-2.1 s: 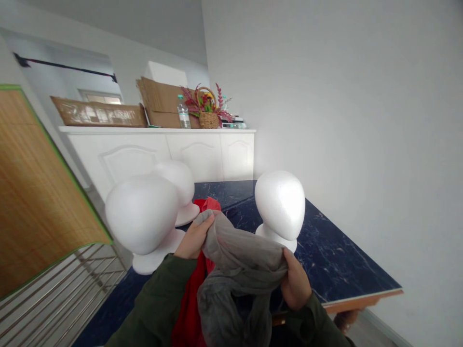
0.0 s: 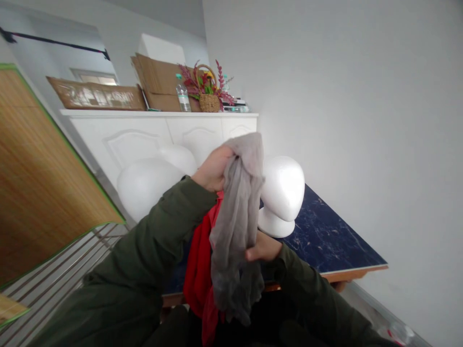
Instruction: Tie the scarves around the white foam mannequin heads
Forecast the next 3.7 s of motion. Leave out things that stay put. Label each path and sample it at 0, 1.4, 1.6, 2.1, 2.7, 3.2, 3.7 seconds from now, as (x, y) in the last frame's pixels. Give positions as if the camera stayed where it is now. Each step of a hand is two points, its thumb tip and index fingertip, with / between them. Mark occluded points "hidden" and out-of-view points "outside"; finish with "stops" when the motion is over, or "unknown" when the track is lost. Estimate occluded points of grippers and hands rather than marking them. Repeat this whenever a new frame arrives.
white foam mannequin head: (281, 194) (281, 194) (281, 194) (281, 194) (267, 192) (281, 191) (289, 192)
grey scarf: (237, 227) (317, 215) (305, 214) (279, 235) (282, 247) (283, 248) (285, 245)
left hand: (238, 144)/(248, 144) (238, 174)/(234, 175) (252, 195)/(255, 193) (277, 225)/(287, 225) (280, 227)/(277, 224) (273, 221)/(279, 219) (265, 224)/(269, 219)
right hand: (248, 261)/(227, 243) (303, 193)/(306, 198) (301, 204)/(303, 207) (282, 222)/(276, 217) (283, 221)/(272, 221) (286, 226)/(283, 227) (303, 224)/(296, 218)

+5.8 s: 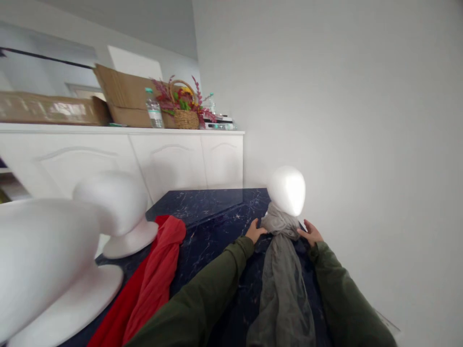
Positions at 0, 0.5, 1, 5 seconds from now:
white foam mannequin head: (286, 198) (279, 206) stops
grey scarf: (281, 268) (285, 286) (292, 252) hidden
coral pink scarf: (158, 275) (158, 275) (158, 275) (247, 175)
left hand: (267, 233)/(259, 220) outside outside unknown
right hand: (299, 228)/(303, 221) (291, 269)/(299, 259) (312, 262)/(309, 257) (267, 187)/(270, 188)

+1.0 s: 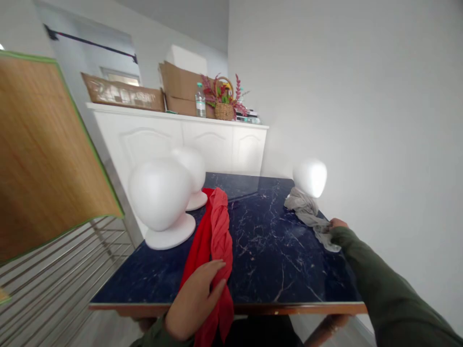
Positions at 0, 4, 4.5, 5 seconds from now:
grey scarf: (312, 218) (327, 208) stops
coral pink scarf: (221, 241) (299, 154) (285, 229) (258, 248)
right hand: (327, 225)/(325, 222) (317, 159)/(315, 162) (284, 226)/(284, 221) (268, 247)/(257, 235)

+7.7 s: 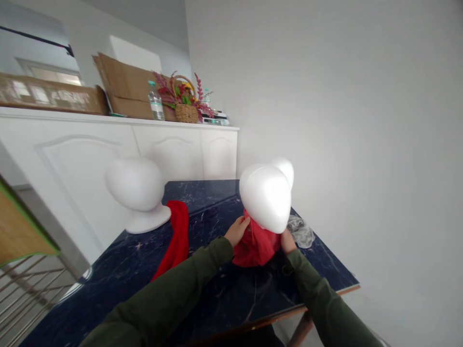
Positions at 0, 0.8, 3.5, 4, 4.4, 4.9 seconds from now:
white foam mannequin head: (264, 204) (288, 205) stops
coral pink scarf: (255, 246) (276, 240) stops
deep red scarf: (176, 243) (180, 242) hidden (200, 186) (224, 292) (198, 315)
left hand: (249, 216)/(252, 218) (186, 263)/(181, 244) outside (117, 185)/(124, 186) (159, 236)/(159, 237) (150, 264)/(152, 257)
right hand: (279, 225)/(273, 221) (317, 245)/(316, 243) unknown

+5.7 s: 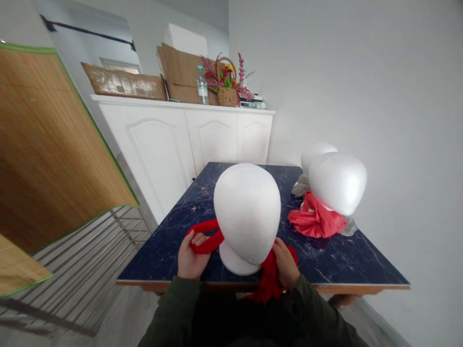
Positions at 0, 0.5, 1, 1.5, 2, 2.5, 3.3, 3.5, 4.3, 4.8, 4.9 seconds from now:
white foam mannequin head: (246, 217) (246, 217) (246, 217) (232, 211) (238, 205) (238, 203) (239, 203) (272, 200) (369, 229) stops
deep red scarf: (269, 270) (249, 265) (248, 275) (251, 268) (248, 259) (244, 254) (244, 252) (269, 253) (340, 274) stops
left hand: (196, 232)/(196, 236) (242, 272)/(249, 277) (247, 269)/(259, 265) (234, 260)/(243, 250) (221, 250)/(227, 241) (224, 242)/(228, 237) (231, 238)/(233, 226) (257, 242)/(259, 228) (322, 270)/(315, 240) (292, 270)/(291, 249) (281, 263)/(283, 248)
right hand: (269, 242)/(267, 239) (255, 273)/(250, 252) (239, 287)/(239, 277) (265, 262)/(265, 261) (266, 245)/(267, 247) (261, 241)/(262, 239) (258, 236)/(251, 224) (288, 242)/(283, 229) (358, 281)/(366, 260) (352, 307)/(361, 294) (330, 301)/(326, 289)

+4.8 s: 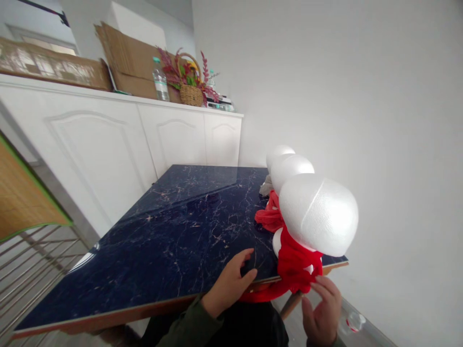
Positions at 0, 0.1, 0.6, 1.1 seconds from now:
left hand: (253, 269)/(253, 249) (243, 265)/(245, 249) (212, 265)/(222, 249) (210, 264)/(221, 249)
right hand: (305, 292)/(310, 278) (286, 292)/(282, 281) (218, 262)/(210, 248) (218, 261)/(211, 247)

